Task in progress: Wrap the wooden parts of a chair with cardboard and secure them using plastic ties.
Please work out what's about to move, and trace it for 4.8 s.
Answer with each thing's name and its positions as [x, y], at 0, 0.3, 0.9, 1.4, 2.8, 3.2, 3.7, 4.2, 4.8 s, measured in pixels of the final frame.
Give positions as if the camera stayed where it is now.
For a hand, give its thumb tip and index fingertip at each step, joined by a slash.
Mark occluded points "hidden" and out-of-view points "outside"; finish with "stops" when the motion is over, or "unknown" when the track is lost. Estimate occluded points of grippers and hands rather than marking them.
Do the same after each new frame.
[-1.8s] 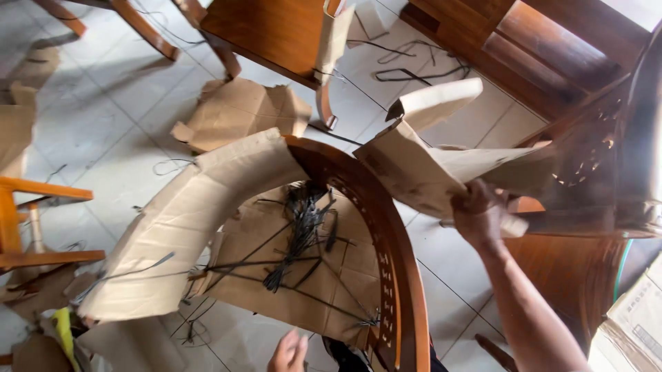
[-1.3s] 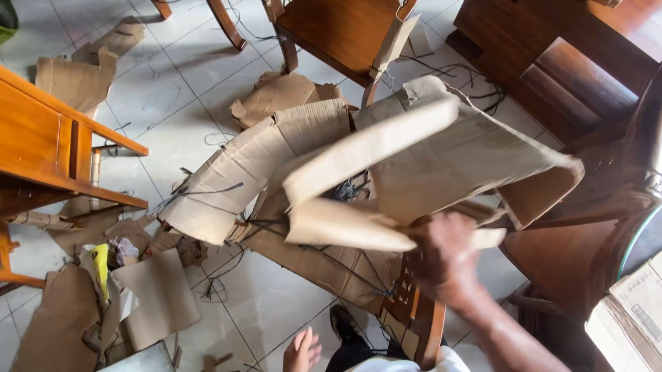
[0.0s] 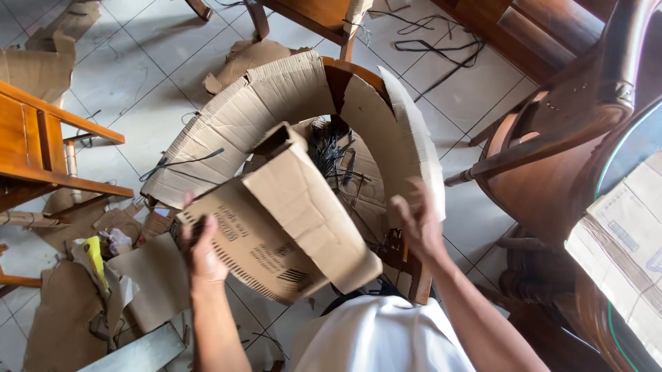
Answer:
plain creased cardboard sheet: [395, 139] [390, 143] [339, 121] [323, 180] stops
cardboard sheet with black print: [279, 227] [238, 242] [232, 260] [246, 254] [290, 222] [286, 186] [384, 168] [405, 163] [415, 146]
left hand: [214, 208]/[191, 195] [163, 249]/[142, 227] [152, 266]/[138, 249] [189, 240]/[176, 222] [273, 292]/[268, 220] [243, 202]/[280, 140] [406, 174]/[383, 143] [446, 237]/[414, 203] [433, 231]/[417, 206]
right hand: [395, 200]/[414, 186] [412, 196]/[426, 185] [383, 199]/[399, 167] [298, 261]/[300, 206] [374, 211]/[395, 149] [372, 232]/[375, 229] [426, 173]/[426, 181] [429, 162]/[439, 169] [441, 200]/[450, 189]

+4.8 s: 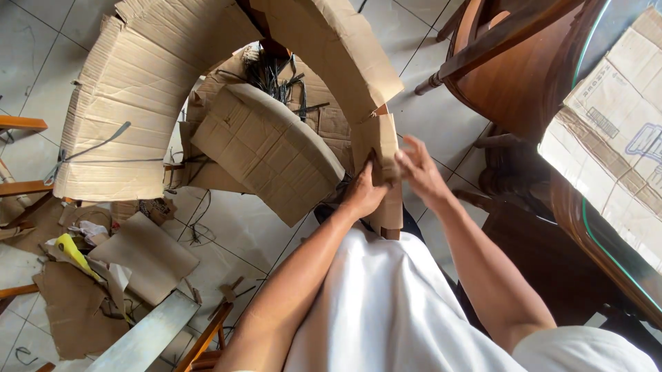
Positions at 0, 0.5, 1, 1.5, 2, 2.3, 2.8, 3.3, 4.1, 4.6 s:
plain creased cardboard sheet: [269, 153] [269, 153] [269, 153] [269, 153] [269, 153] [269, 153] [249, 153] [184, 177] [135, 217] [186, 191]
cardboard sheet with black print: [357, 93] [365, 101] [363, 103] [352, 110] [348, 101] [342, 110] [332, 113] [337, 165] stops
left hand: [393, 185]/[375, 158] [330, 209]/[329, 208] [287, 265]/[282, 266] [301, 244]/[298, 241] [290, 199]/[282, 198] [237, 147]/[226, 145] [214, 149]/[211, 146] [202, 152]/[211, 152] [72, 146]/[127, 173] [171, 163]/[187, 169]
right hand: [394, 152]/[404, 135] [382, 178]/[395, 151] [386, 173]/[413, 141] [371, 118]/[387, 103] [371, 128]/[389, 117] [371, 137]/[392, 127] [362, 141]/[384, 131] [320, 174]/[334, 128] [249, 164]/[253, 167] [286, 163]/[269, 159]

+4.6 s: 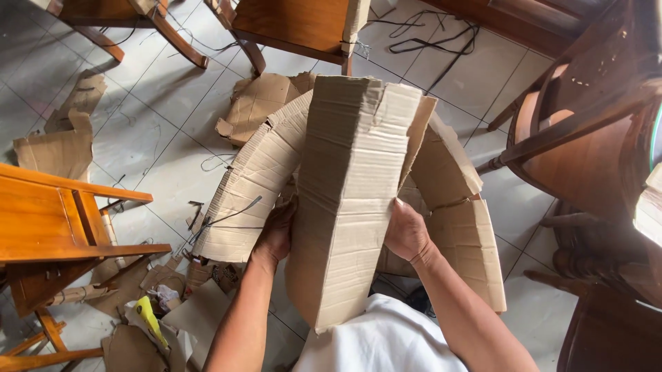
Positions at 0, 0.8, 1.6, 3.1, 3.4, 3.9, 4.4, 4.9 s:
plain creased cardboard sheet: [352, 196] [354, 183] [347, 155] [412, 133] [412, 169] [405, 120] [405, 116] [413, 105]
left hand: [301, 194]/[310, 202] [287, 177]/[296, 183] [276, 180]/[284, 183] [351, 162]/[337, 124] [357, 172]/[364, 154] [350, 130]/[358, 111] [365, 133]/[378, 104] [370, 131]/[383, 109]
right hand: [396, 196]/[378, 194] [402, 191]/[359, 197] [409, 187]/[399, 184] [459, 156]/[464, 150] [438, 190]/[441, 187] [420, 135]/[426, 128] [415, 133]/[417, 117] [424, 130]/[426, 112]

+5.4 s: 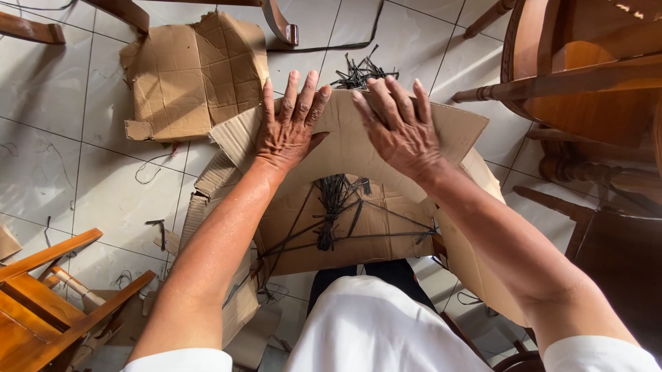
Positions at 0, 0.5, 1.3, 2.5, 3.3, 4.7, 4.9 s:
plain creased cardboard sheet: [346, 136] [346, 148] [351, 147] [347, 152] [348, 128] [331, 124] [327, 125]
left hand: [322, 127]/[329, 85] [336, 85]/[328, 89] [334, 73]/[324, 85] [343, 144]/[325, 88] [316, 113]/[310, 103] [260, 135]/[265, 104] [266, 148]/[258, 100]
right hand: [373, 114]/[354, 91] [346, 87]/[350, 89] [346, 85]/[350, 87] [355, 150]/[381, 99] [380, 140]/[391, 106] [387, 132]/[396, 110] [387, 133]/[397, 108]

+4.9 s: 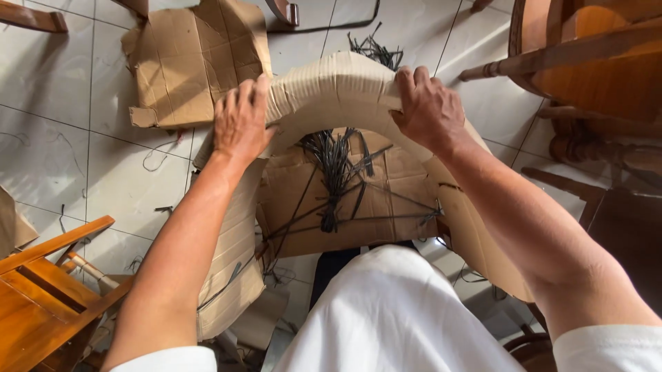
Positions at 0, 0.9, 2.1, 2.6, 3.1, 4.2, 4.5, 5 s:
plain creased cardboard sheet: [333, 95] [340, 85] [327, 86] [349, 75] [354, 77] [341, 84] [346, 86] [354, 88]
left hand: [271, 124]/[261, 71] [363, 136]/[352, 135] [306, 130]/[279, 82] [316, 96]/[286, 63] [288, 71]/[292, 76] [275, 117]/[255, 99] [269, 126]/[248, 103] [276, 121]/[241, 90]
right hand: [396, 101]/[407, 72] [402, 109]/[412, 72] [406, 110]/[420, 77] [387, 85]/[397, 38] [391, 90]/[405, 51] [400, 108]/[411, 82] [404, 97]/[417, 76] [398, 102]/[417, 62]

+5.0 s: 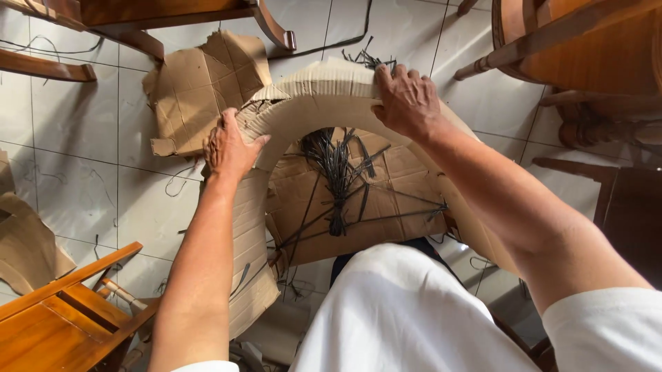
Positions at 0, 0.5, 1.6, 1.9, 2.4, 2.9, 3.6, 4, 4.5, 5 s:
plain creased cardboard sheet: [326, 95] [372, 146] stops
bundle of black plastic ties: [337, 179] [337, 179] [341, 214] [399, 214] [319, 236] [350, 228] [360, 267] [357, 286] [367, 286] [357, 291]
left hand: [267, 137]/[232, 114] [192, 193]/[180, 181] [191, 208]/[191, 209] [269, 236]/[261, 232] [355, 277]/[355, 281] [355, 279]/[360, 284] [346, 290]/[346, 285] [348, 308]/[348, 291] [355, 312]/[356, 300] [355, 310]/[351, 309]
right hand: [374, 104]/[384, 65] [359, 168]/[361, 159] [361, 261]/[365, 254] [405, 267]/[410, 258] [353, 288]/[356, 274] [369, 272]/[361, 262] [365, 303]/[358, 294] [366, 306]/[369, 301] [368, 314]/[369, 307] [369, 309]/[364, 299]

